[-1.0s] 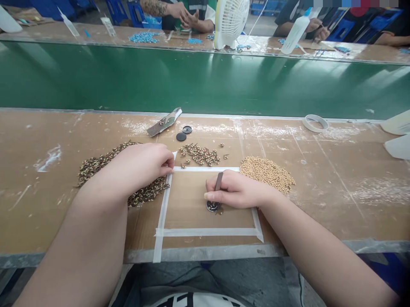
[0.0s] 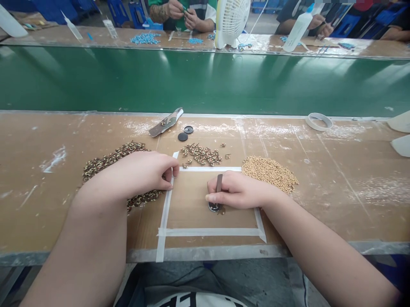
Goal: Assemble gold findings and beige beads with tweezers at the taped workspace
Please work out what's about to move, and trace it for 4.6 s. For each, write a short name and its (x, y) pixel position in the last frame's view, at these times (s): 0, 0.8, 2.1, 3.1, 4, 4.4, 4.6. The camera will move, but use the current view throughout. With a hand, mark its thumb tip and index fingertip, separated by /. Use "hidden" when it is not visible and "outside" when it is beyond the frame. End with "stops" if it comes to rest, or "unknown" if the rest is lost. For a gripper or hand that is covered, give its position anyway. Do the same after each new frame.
metal tweezers: (218, 186) (220, 183) (250, 148) (250, 143) stops
small gold finding: (184, 165) hidden (222, 165) (221, 160) stops
left hand: (168, 184)/(169, 182) (202, 169)/(205, 169) (220, 173)/(223, 169) (225, 164)/(218, 160) stops
right hand: (208, 202)/(222, 204) (209, 200)/(225, 200) (239, 142)/(238, 158) (239, 136)/(237, 152) (237, 136)/(236, 152) stops

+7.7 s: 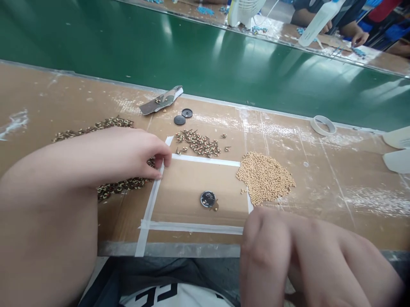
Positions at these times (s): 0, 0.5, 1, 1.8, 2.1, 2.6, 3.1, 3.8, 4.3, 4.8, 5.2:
metal tweezers: hidden hidden hidden (266, 134) (269, 131) (268, 132) (262, 134) (269, 142) (267, 149) (264, 141) (258, 144)
small gold finding: hidden hidden hidden (207, 165) (206, 165) hidden hidden (224, 149) (223, 145) (225, 155) (221, 162)
left hand: (155, 171)/(154, 165) (151, 168)/(155, 167) (197, 161)/(195, 170) (203, 165)/(198, 167) (206, 167)/(202, 165) (211, 162)/(211, 164) (224, 159)/(223, 162) (218, 153)/(221, 156) (225, 141)/(219, 153) (222, 152)/(214, 167) (223, 159)/(214, 174)

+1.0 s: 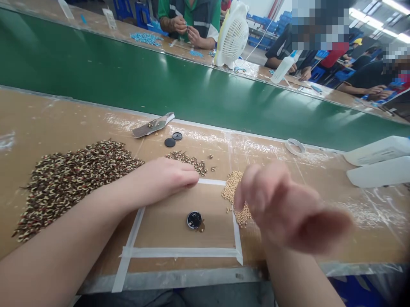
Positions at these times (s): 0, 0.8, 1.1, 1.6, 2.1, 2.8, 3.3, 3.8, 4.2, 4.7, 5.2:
metal tweezers: hidden (246, 156) (247, 154) (247, 155) (243, 157) (244, 165) (242, 172) (240, 165) (235, 168) (236, 168) (215, 193)
small gold finding: hidden (195, 185) (194, 185) hidden hidden (209, 170) (208, 168) (209, 177) (205, 184) (207, 183) hidden
left hand: (185, 182)/(183, 191) (191, 185)/(186, 187) (193, 187)/(191, 185) (198, 183)/(198, 184) (209, 179)/(209, 182) (204, 174)/(207, 177) (208, 164)/(204, 174) (206, 175)/(199, 188) (207, 181)/(199, 195) (209, 178)/(201, 192) (208, 178)/(189, 179)
right hand: (305, 180)/(254, 197) (235, 154)/(241, 169) (236, 152)/(241, 166) (236, 154)/(245, 167) (232, 155)/(243, 168) (242, 160)/(231, 168) (233, 169)/(226, 173) (250, 151)/(231, 165) (242, 151)/(225, 168) (242, 152)/(227, 169) (198, 208)/(212, 215)

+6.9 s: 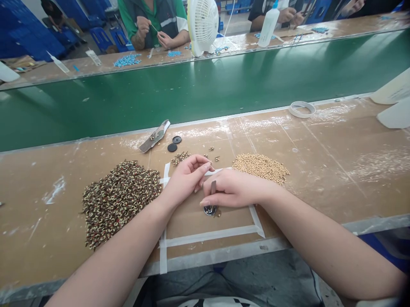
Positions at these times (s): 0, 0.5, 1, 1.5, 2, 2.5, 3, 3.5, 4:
metal tweezers: (213, 189) (214, 189) (213, 191) (241, 151) (236, 156) (243, 146) (243, 146) (239, 150) (234, 151)
small gold finding: hidden hidden hidden (213, 169) (210, 166) hidden hidden hidden (204, 163)
left hand: (212, 164)/(210, 166) (213, 164)/(210, 166) (212, 165)/(210, 166) (207, 168)/(210, 171) (209, 163)/(212, 173) (202, 155)/(198, 172) (198, 152)/(197, 168) (195, 155)/(196, 171) (194, 155)/(192, 178)
right hand: (202, 206)/(214, 206) (203, 204)/(215, 205) (202, 207)/(215, 208) (233, 146)/(230, 160) (224, 156)/(224, 166) (238, 137)/(232, 151) (240, 135)/(232, 150) (233, 143)/(227, 153) (229, 146)/(223, 155)

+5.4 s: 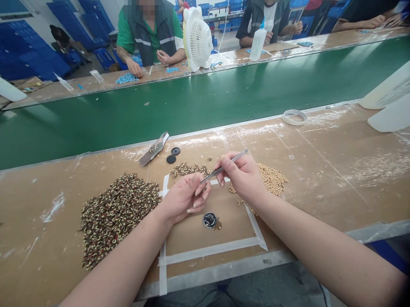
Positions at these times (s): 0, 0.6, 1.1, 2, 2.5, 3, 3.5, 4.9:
metal tweezers: (224, 166) (225, 166) (228, 168) (214, 202) (229, 171) (267, 280) (266, 289) (231, 169)
left hand: (201, 173)/(196, 194) (202, 172)/(198, 191) (199, 166)/(201, 188) (205, 174)/(195, 177) (205, 168)/(205, 171) (211, 176)/(209, 176) (211, 178)/(209, 176) (195, 166)/(207, 171)
right hand: (220, 158)/(218, 171) (219, 159)/(218, 171) (220, 161)/(220, 174) (202, 219)/(212, 221) (218, 171)/(213, 177) (262, 287)/(256, 271) (262, 296)/(258, 288) (218, 172)/(216, 172)

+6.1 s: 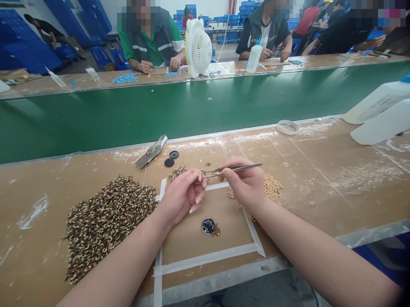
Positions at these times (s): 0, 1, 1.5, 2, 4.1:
metal tweezers: (233, 170) (232, 168) (230, 168) (230, 168) (224, 166)
left hand: (199, 171)/(200, 181) (200, 173)/(200, 188) stops
right hand: (222, 169)/(220, 170) (223, 167)/(221, 172) (221, 166)/(220, 172) (221, 167)/(221, 175) (223, 155)/(221, 168)

